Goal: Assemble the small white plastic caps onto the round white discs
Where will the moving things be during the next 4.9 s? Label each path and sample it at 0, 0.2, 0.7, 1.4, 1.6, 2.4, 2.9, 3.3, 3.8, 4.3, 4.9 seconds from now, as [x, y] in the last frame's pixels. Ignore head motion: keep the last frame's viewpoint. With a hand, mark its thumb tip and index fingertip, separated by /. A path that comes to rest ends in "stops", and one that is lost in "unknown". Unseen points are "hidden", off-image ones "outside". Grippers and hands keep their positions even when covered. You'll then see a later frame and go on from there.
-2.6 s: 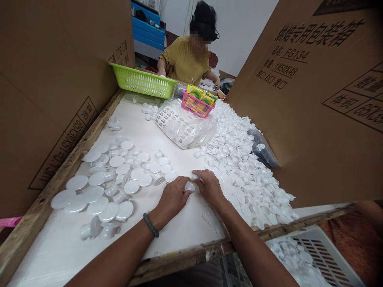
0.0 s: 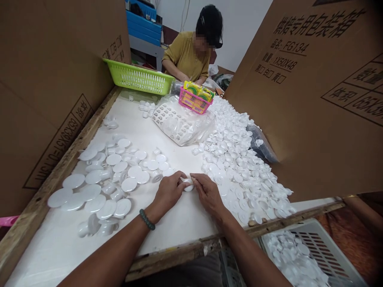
right hand: [195, 181]/[189, 176] [196, 183]/[189, 177] [188, 191]/[188, 177] [185, 190]/[191, 187] [186, 190]/[189, 182] [185, 195]/[185, 181] [185, 193]/[184, 180] [184, 191]/[189, 184] [186, 193]/[190, 188] [186, 192]/[187, 182] [186, 193]/[185, 182]

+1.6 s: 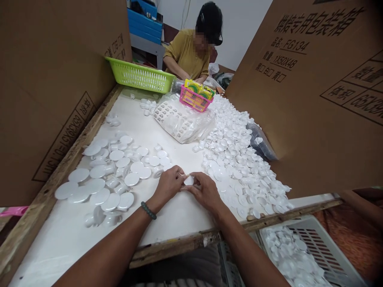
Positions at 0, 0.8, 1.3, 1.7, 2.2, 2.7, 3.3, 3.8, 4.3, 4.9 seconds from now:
right hand: [187, 185]/[189, 177] [185, 189]/[185, 176] [185, 188]/[185, 176] [185, 186]/[189, 180] [187, 188]/[190, 184] [186, 187]/[187, 177] [187, 187]/[186, 177] [189, 184]/[188, 182] [209, 171]/[206, 163] [206, 173]/[206, 175]

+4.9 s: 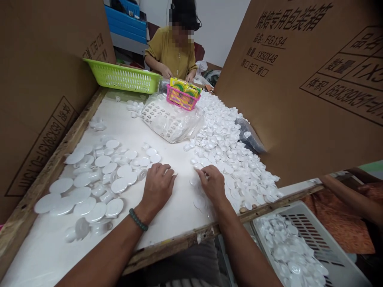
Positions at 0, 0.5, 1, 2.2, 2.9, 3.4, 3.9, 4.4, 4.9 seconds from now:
small white plastic cap: hidden hidden [199, 166] [184, 169] [177, 173] [176, 174] hidden hidden hidden
left hand: [174, 176]/[175, 175] [170, 174]/[166, 177] [181, 185]/[181, 176] [177, 180]/[177, 170] [177, 179]/[177, 169] [178, 175]/[175, 174] [178, 175]/[174, 175] [179, 176]/[175, 175] [179, 179]/[175, 176]
right hand: [197, 171]/[198, 173] [187, 179]/[194, 179] [197, 166]/[199, 167] [187, 173]/[183, 165] [183, 176]/[177, 172] [180, 182]/[178, 173] [178, 182]/[178, 174] [177, 185]/[178, 175] [174, 186]/[178, 179]

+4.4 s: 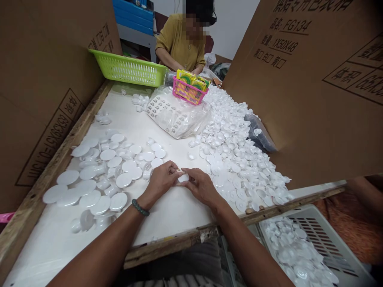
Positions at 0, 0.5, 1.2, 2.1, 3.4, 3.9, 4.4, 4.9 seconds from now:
left hand: [183, 173]/[179, 172] [183, 176]/[178, 173] [184, 175]/[181, 171] [182, 173]/[177, 171] [176, 171]/[178, 171] [163, 169]/[170, 167] [179, 171]/[180, 174] [174, 168]/[172, 172]
right hand: [180, 182]/[182, 172] [178, 183]/[182, 175] [179, 186]/[182, 176] [184, 178]/[184, 174] [193, 160]/[191, 154] [192, 153]/[195, 149] [202, 135]/[205, 127] [187, 154]/[185, 154]

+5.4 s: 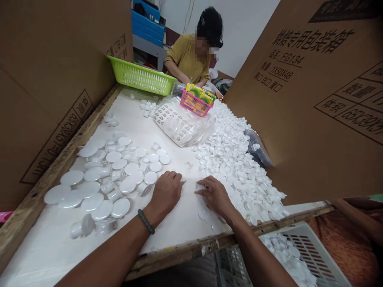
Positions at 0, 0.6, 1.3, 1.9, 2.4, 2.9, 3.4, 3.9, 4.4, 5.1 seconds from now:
round white plastic disc: [200, 187] [183, 179] [181, 175] [177, 177] [183, 175] [184, 178] [182, 178] [182, 176] [183, 178] [180, 177]
left hand: [182, 181]/[180, 183] [186, 185]/[183, 176] [180, 179]/[180, 168] [178, 180]/[179, 165] [184, 178]/[182, 174] [180, 177]/[181, 173] [181, 181]/[182, 176] stops
right hand: [198, 189]/[197, 184] [191, 169]/[185, 165] [187, 175]/[182, 178] [185, 179]/[179, 183] [188, 170]/[185, 177] [183, 184]/[179, 172] [182, 185]/[179, 176] [183, 182]/[181, 173] [180, 183]/[180, 173] [180, 183]/[178, 177]

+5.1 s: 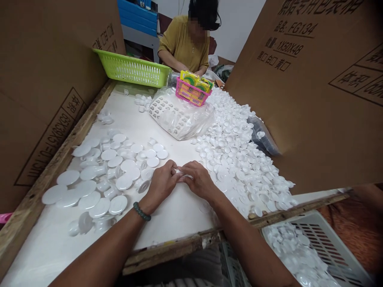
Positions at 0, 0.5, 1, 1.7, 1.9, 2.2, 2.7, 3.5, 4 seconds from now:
right hand: [179, 178]/[176, 172] [181, 180]/[181, 157] [180, 178]/[180, 159] [183, 175]/[185, 153] [182, 178]/[183, 153] [182, 180]/[181, 154] [184, 176]/[180, 157] [183, 174]/[181, 158] [191, 165]/[195, 148]

